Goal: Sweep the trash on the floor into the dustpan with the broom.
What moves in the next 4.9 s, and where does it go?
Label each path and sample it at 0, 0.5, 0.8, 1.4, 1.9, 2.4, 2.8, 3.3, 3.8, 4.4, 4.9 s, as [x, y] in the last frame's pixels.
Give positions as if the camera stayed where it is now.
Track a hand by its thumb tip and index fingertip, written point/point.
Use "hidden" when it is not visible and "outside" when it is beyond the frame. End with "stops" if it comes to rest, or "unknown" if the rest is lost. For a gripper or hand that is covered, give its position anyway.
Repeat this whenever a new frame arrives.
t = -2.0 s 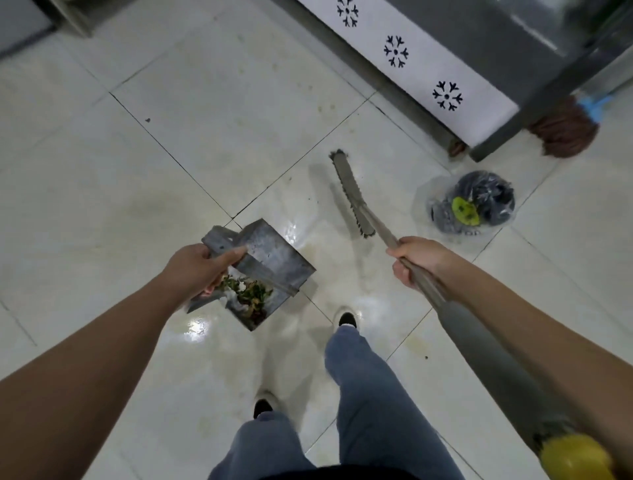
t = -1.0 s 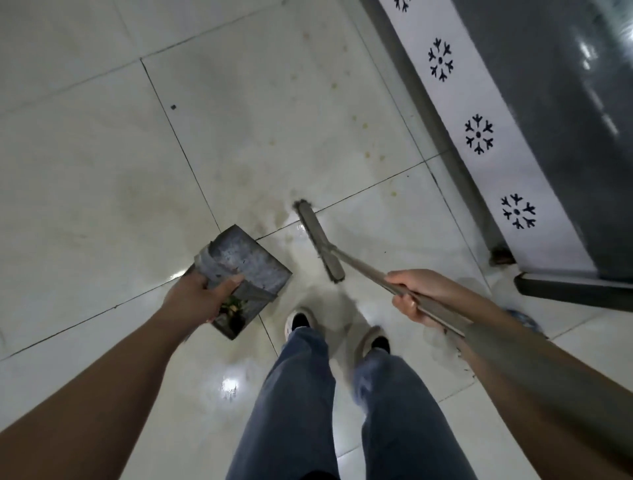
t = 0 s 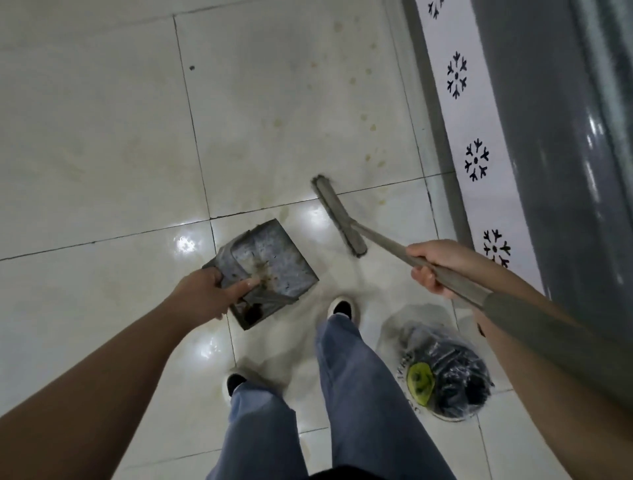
left hand: [258, 277]/[231, 298] [110, 394]/[89, 423] [40, 469]/outside outside outside outside outside outside outside outside outside
right hand: [406, 255]/[415, 263] [239, 316]/[233, 329] [176, 360]/[170, 378] [86, 415]/[75, 438] [63, 402]/[53, 411] [42, 414]/[24, 431] [35, 392]/[48, 385] outside outside/[35, 479] outside outside

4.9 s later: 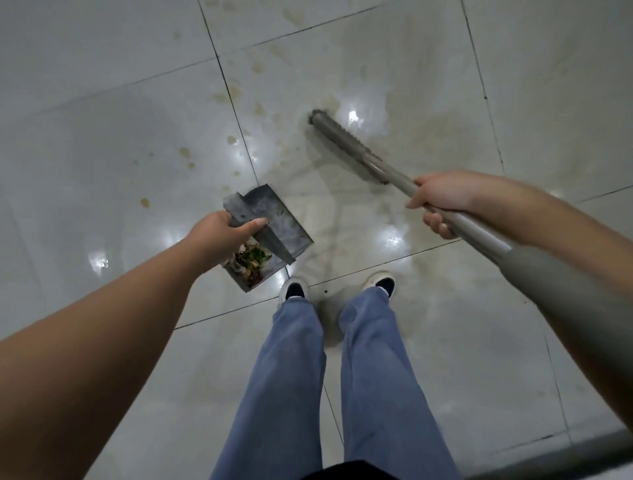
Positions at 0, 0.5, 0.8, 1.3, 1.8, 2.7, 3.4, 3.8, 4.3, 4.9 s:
left hand: [266, 217]/[246, 237] [236, 223]/[222, 239] [225, 232]/[208, 248] [201, 232]/[186, 253] [187, 258]/[176, 277] [194, 268]/[180, 289] [398, 457]/[341, 450] outside outside outside
right hand: [409, 204]/[401, 196] [335, 277]/[320, 256] [368, 230]/[358, 205] [322, 282]/[311, 274] [318, 240]/[309, 233] [398, 374]/[370, 304] outside outside outside outside

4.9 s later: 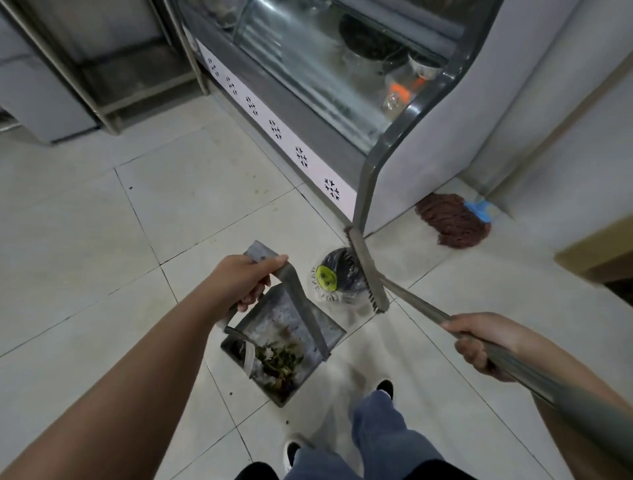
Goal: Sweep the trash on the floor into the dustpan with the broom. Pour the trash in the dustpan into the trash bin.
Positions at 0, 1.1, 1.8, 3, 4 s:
left hand: [286, 256]/[268, 283] [372, 193]/[370, 200] [359, 204]/[358, 207] [396, 182]/[384, 191] [446, 175]/[437, 174]
right hand: [440, 330]/[451, 330] [472, 261]/[485, 258] [476, 262]/[491, 259] [481, 278]/[492, 275] [466, 278]/[483, 274]

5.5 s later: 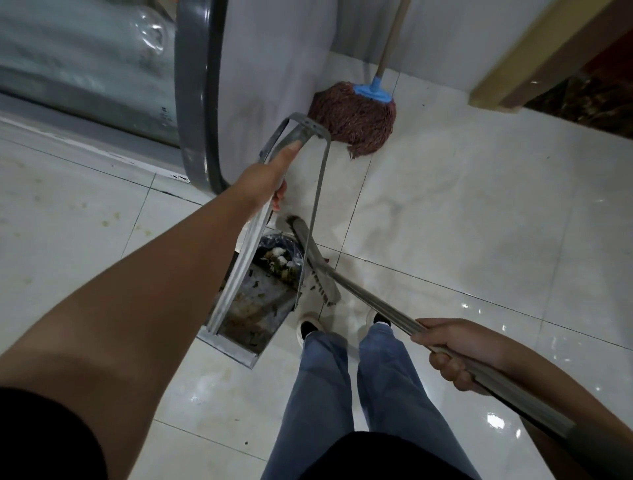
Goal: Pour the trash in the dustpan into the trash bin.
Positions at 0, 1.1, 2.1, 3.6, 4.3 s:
left hand: [299, 143]/[288, 186] [325, 113]/[316, 153] [279, 123]/[277, 180] outside [321, 475]/outside
right hand: [410, 339]/[420, 341] [409, 341]/[413, 342] [421, 346]/[426, 354] [453, 359]/[468, 373] [405, 320]/[408, 321]

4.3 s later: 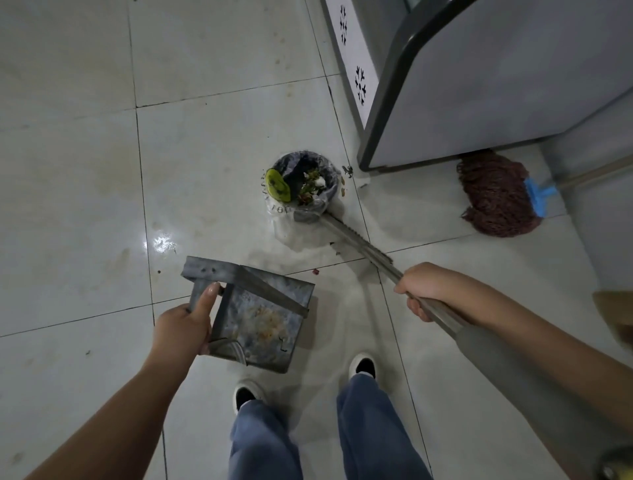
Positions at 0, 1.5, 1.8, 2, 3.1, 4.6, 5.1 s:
left hand: [213, 280]/[208, 331] [227, 305]/[216, 342] [233, 318]/[226, 351] [234, 312]/[225, 345] [193, 323]/[175, 363] [218, 304]/[185, 345] [217, 293]/[207, 313]
right hand: [399, 290]/[400, 293] [411, 283]/[407, 284] [364, 246]/[362, 253] [376, 303]/[379, 283] [362, 362]/[358, 364] [390, 364]/[386, 382] [344, 363]/[341, 373]

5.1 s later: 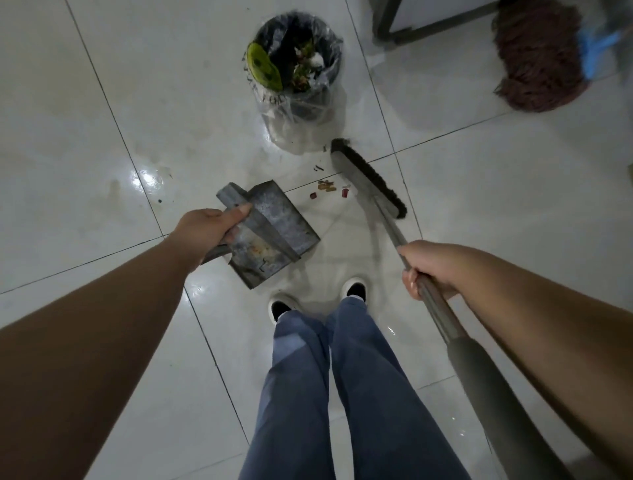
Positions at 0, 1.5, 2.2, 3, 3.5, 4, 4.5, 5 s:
left hand: [247, 203]/[240, 227] [197, 252]/[193, 280] [165, 263]/[166, 288] [171, 289]/[174, 322] [183, 305]/[187, 342] [182, 388]/[186, 421] [190, 410]/[195, 440] [146, 390]/[163, 418]
right hand: [402, 260]/[405, 270] [354, 308]/[351, 320] [271, 286]/[275, 294] [308, 253]/[310, 260] [350, 243]/[360, 267] [367, 306]/[373, 336] [346, 321]/[364, 350] [304, 275]/[305, 281]

